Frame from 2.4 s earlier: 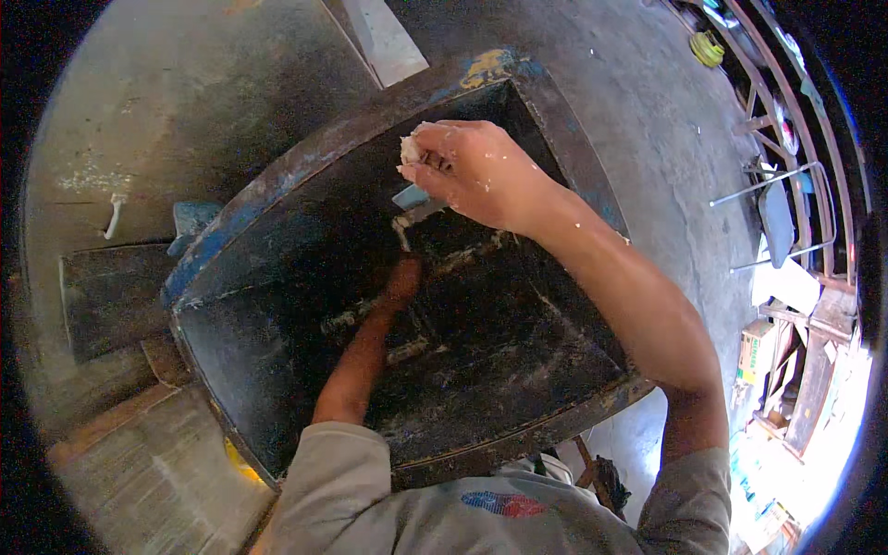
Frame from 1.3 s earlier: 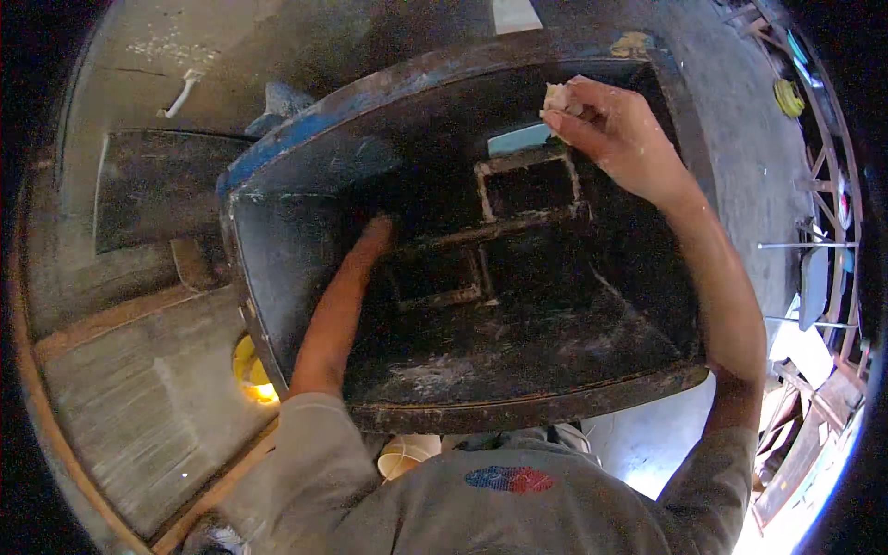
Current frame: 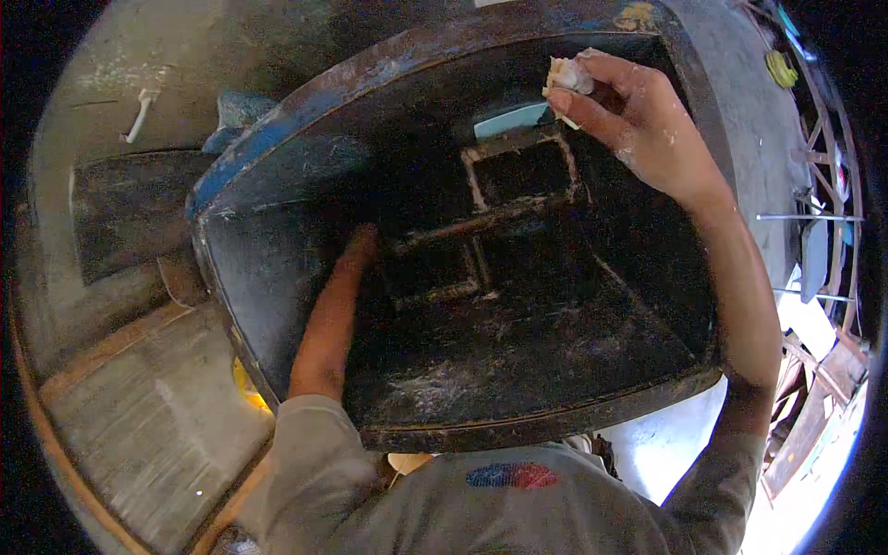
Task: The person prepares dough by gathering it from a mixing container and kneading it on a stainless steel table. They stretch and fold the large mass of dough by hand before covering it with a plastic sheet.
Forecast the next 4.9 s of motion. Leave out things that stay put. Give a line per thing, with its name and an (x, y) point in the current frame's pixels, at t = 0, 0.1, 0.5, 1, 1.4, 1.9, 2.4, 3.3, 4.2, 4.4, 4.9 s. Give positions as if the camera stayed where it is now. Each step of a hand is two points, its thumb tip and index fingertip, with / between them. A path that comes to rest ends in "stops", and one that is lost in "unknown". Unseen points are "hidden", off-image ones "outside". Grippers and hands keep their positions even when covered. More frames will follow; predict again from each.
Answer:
small lump of dough scraps: (569, 78) (569, 79) (559, 78) (540, 99) (550, 93) (500, 133) (483, 553) hidden hidden hidden hidden
small piece of dough: hidden hidden hidden hidden hidden (349, 475) outside hidden hidden hidden hidden
left hand: (382, 239)/(384, 229) (382, 241)/(384, 231) (409, 225)/(411, 216) (460, 208)/(461, 201) (478, 207)/(475, 206) (358, 480)/(353, 475) outside outside outside outside outside
right hand: (554, 100)/(560, 93) (555, 100)/(563, 94) (549, 104)/(554, 93) (532, 126)/(542, 121) (554, 118)/(567, 116) (492, 167)/(495, 138) (486, 554)/(482, 551) outside outside outside outside

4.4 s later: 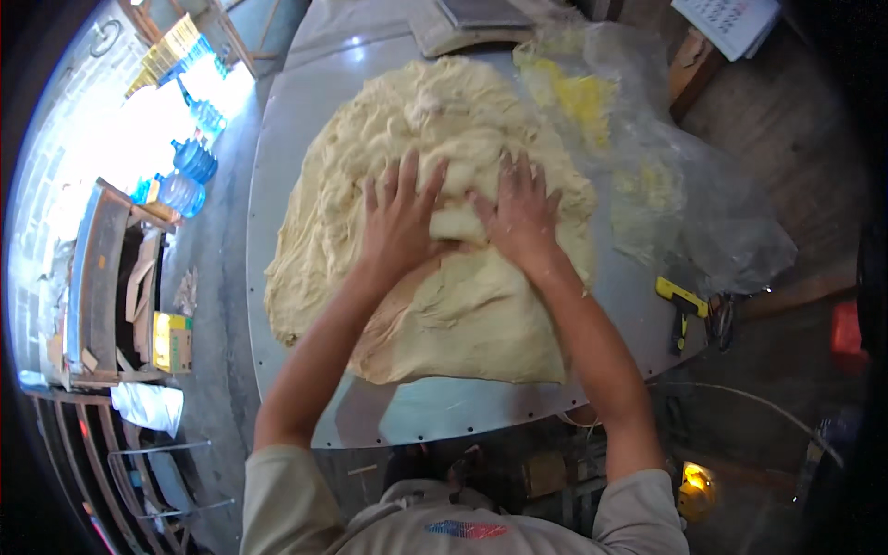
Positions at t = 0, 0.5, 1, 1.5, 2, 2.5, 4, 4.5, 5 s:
large mass of pale dough: (437, 229) (436, 220) (397, 237) (331, 213) (384, 222) (372, 203) (358, 118) (437, 155) (452, 171)
left hand: (463, 243)/(442, 157) (480, 95)/(464, 59) (406, 281)/(396, 259) (340, 323)/(356, 232) (301, 211)/(322, 156) (380, 212)/(421, 160) (321, 135)/(372, 84) (474, 129)/(526, 89) (536, 130)/(557, 103)
right hand: (473, 192)/(509, 150) (511, 90)/(530, 86) (520, 178)/(541, 168) (415, 200)/(456, 174) (423, 198)/(477, 199) (438, 193)/(475, 213) (360, 125)/(405, 121) (561, 140)/(588, 155) (588, 148)/(604, 160)

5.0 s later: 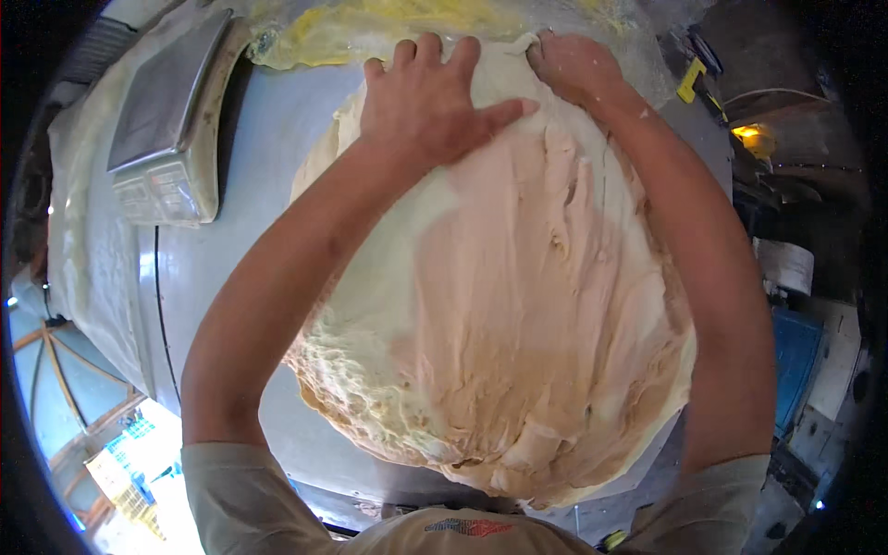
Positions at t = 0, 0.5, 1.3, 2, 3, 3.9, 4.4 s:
large mass of pale dough: (493, 264) (533, 264) (534, 289) (484, 338) (409, 373) (436, 244) (474, 289)
left hand: (519, 112)/(460, 41) (521, 57)/(479, 7) (615, 92)/(555, 41) (363, 222)/(339, 210) (343, 317)/(328, 310) (385, 120)/(394, 144) (478, 121)/(447, 123)
right hand: (532, 49)/(542, 39) (609, 125)/(613, 99) (635, 84)/(653, 63) (516, 307)/(552, 274) (506, 395)/(533, 358) (415, 92)/(430, 96) (542, 112)/(555, 126)

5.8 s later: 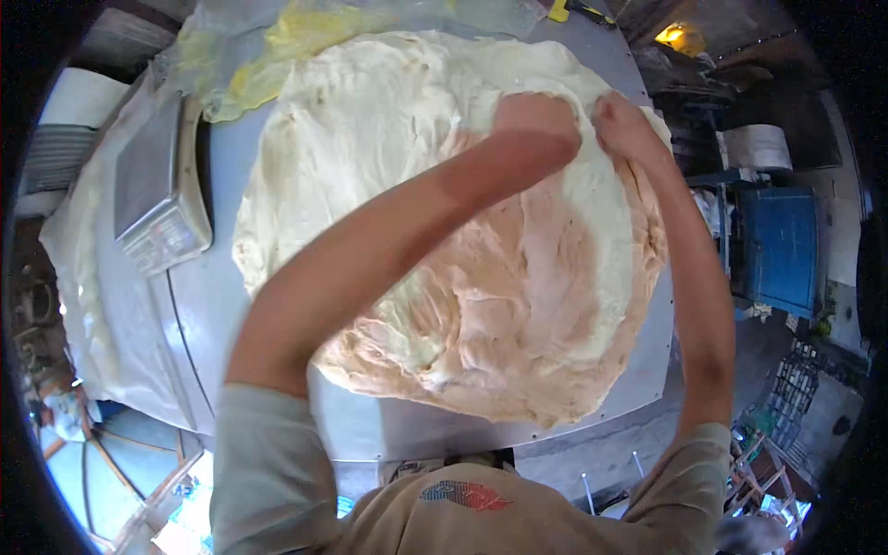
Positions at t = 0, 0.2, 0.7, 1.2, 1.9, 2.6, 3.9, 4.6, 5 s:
large mass of pale dough: (455, 222) (458, 225) (443, 233) (433, 272) (449, 241) (453, 268) (484, 244) (499, 243) (511, 242)
left hand: (572, 135)/(550, 131) (452, 286)/(433, 289) (474, 333)/(464, 333) (376, 222)/(369, 232) (364, 350)/(362, 369) (481, 325)/(476, 322) (589, 404)/(573, 399) (613, 382)/(618, 332) (659, 340)/(669, 286)
right hand: (600, 118)/(610, 127) (537, 295)/(553, 297) (490, 350)/(494, 337) (383, 301)/(398, 302) (356, 414)/(353, 394) (532, 352)/(545, 363) (608, 379)/(613, 394) (632, 290)/(656, 262) (673, 230)/(666, 210)

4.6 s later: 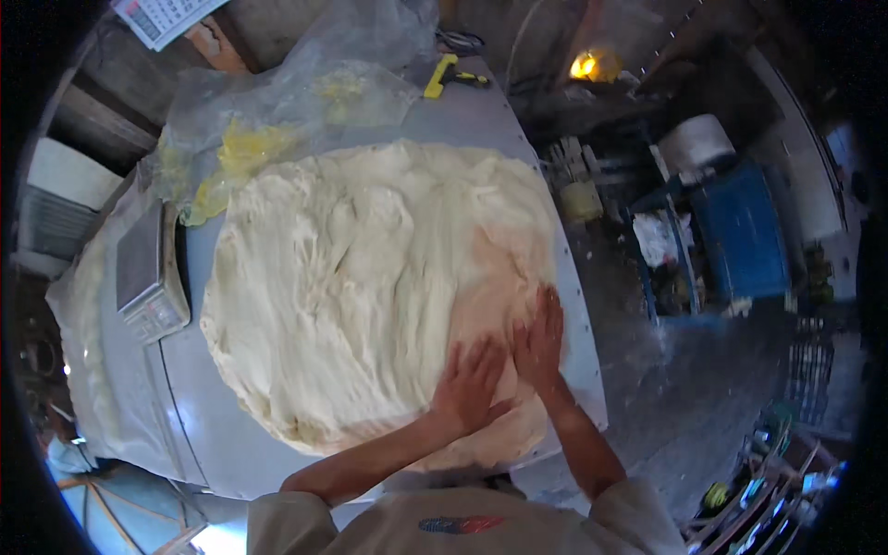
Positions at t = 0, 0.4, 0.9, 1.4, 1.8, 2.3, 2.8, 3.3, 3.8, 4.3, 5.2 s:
large mass of pale dough: (384, 298) (395, 297) (398, 296) (425, 274) (415, 283) (402, 274) (380, 282) (421, 276) (422, 285) (408, 296) (318, 312)
left hand: (520, 410)/(511, 361) (572, 363)/(569, 309) (554, 310)/(529, 260) (556, 226)/(509, 180) (548, 221)/(504, 181) (431, 188)/(366, 197) (353, 156)/(304, 186) (551, 356)/(538, 380) (520, 343)/(501, 329) (519, 322)/(500, 308) (225, 398)/(229, 386)
right hand: (522, 319)/(544, 288) (563, 254)/(559, 239) (482, 171)/(483, 149) (467, 136)/(469, 131) (415, 174)/(406, 147) (384, 175)/(371, 148) (359, 147)/(355, 143) (490, 136)/(479, 141) (488, 181)/(474, 191) (484, 171)/(479, 201) (204, 201)/(218, 215)

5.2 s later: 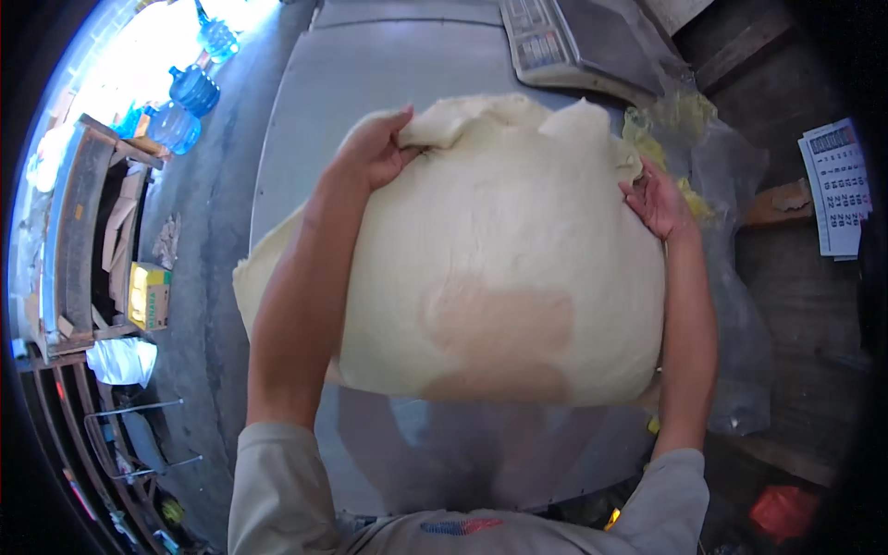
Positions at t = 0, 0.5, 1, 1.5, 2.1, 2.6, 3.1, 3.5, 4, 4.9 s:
large mass of pale dough: (479, 257) (479, 269) (488, 263) (466, 271) (457, 270) (438, 287) (453, 272) (455, 280) (455, 280) (494, 269)
left hand: (405, 106)/(418, 114) (397, 169)/(414, 175) (501, 265)/(488, 175) (454, 167)/(458, 117) (286, 241)/(289, 221) (232, 343)/(216, 302) (172, 414)/(187, 413) (154, 278)/(177, 275) (352, 90)/(369, 113) (495, 126)/(489, 164)
right hand: (646, 157)/(623, 166) (568, 154)/(576, 116) (571, 145)/(565, 117) (613, 218)/(615, 185) (602, 194)/(612, 166) (518, 325)/(570, 281) (446, 374)/(516, 365) (449, 396)/(492, 384) (629, 147)/(631, 187) (572, 126)/(561, 180)

